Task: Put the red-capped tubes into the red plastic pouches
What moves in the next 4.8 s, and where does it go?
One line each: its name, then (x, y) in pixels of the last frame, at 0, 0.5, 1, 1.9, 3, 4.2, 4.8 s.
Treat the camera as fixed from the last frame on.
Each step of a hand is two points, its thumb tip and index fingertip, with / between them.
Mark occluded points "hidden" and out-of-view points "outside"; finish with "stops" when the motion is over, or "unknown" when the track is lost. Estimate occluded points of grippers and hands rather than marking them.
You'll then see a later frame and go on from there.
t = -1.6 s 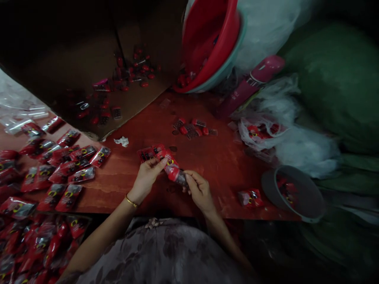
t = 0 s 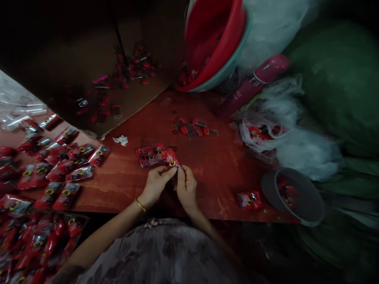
red plastic pouch: (171, 159) (160, 158) (139, 157) (102, 156) stops
red plastic pouch: hidden hidden (159, 152) (167, 149) (163, 155) (164, 159) (163, 154)
red-capped tube: hidden hidden hidden (191, 153) (191, 155) (176, 173) (168, 168)
left hand: (177, 168)/(176, 171) (169, 162)/(166, 164) (91, 148)/(108, 145) (165, 155)/(161, 142) (164, 152)/(160, 155) (171, 164)/(168, 160) (168, 160)/(170, 169)
right hand: (180, 170)/(176, 170) (170, 169)/(170, 167) (181, 141)/(182, 132) (170, 154)/(166, 157) (198, 161)/(191, 147) (179, 175)/(178, 181) (171, 168)/(169, 175)

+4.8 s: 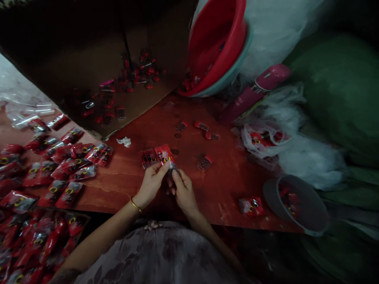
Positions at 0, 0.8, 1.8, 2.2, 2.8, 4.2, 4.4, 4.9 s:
red plastic pouch: hidden (160, 154) (165, 153) (171, 156) (171, 156) (172, 157) (170, 156) (162, 155)
red-capped tube: (205, 163) (205, 163) (205, 163) (205, 163) (207, 163) (184, 171) (183, 166) (172, 168)
left hand: (170, 162)/(172, 171) (59, 151)/(75, 148) (163, 155)/(165, 150) (170, 160)/(168, 156) (170, 154)/(164, 158) (176, 162)/(176, 167) (177, 163)/(178, 167) (172, 161)/(173, 165)
right hand: (173, 170)/(170, 177) (195, 160)/(199, 154) (187, 165)/(186, 158) (175, 159)/(172, 168) (199, 164)/(207, 166) (184, 173)/(183, 171) (183, 170)/(182, 169) (172, 173)/(170, 173)

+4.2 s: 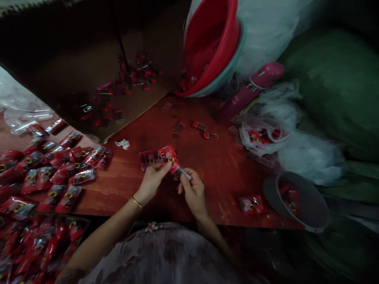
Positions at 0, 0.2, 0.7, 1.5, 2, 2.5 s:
red plastic pouch: (170, 159) (168, 157) (160, 157) (153, 154) (156, 152) (158, 150)
red-capped tube: (181, 172) (181, 168) (169, 170) (166, 166) (164, 166) (165, 162)
left hand: (174, 163)/(174, 168) (174, 164)/(176, 168) (170, 162)/(171, 166) (167, 152)/(169, 155) (165, 155)/(171, 158) (164, 156)/(174, 158)
right hand: (182, 173)/(181, 172) (181, 171)/(180, 170) (170, 174)/(168, 174) (166, 171)/(165, 170) (165, 171)/(163, 173) (167, 168)/(164, 169)

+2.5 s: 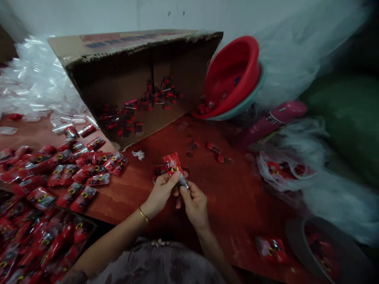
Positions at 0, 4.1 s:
red plastic basin: (230, 78) (241, 76)
left hand: (180, 174)/(188, 177) (92, 121)/(93, 132)
right hand: (181, 186)/(177, 187) (231, 103)/(251, 94)

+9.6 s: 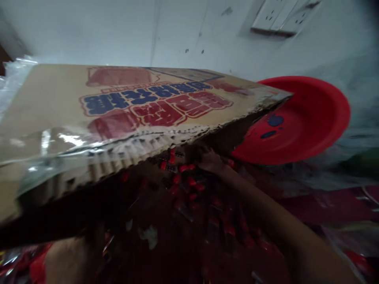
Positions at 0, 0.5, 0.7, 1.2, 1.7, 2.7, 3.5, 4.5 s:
large cardboard box: hidden (178, 140) (179, 140) (188, 138) (187, 136) (158, 134) (172, 139) (172, 139)
heap of red-capped tubes: (189, 181) (199, 186) (203, 188) (216, 194) (223, 194) stops

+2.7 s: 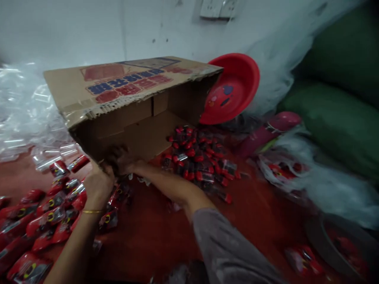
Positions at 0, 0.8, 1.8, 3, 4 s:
red plastic pouch: hidden (178, 198) hidden (183, 198) (187, 204)
large cardboard box: (139, 110) (147, 109) stops
right hand: (116, 166)/(113, 154) (168, 187)/(160, 177) (191, 204)/(185, 200) (189, 206)/(190, 218) (196, 213)/(191, 213)

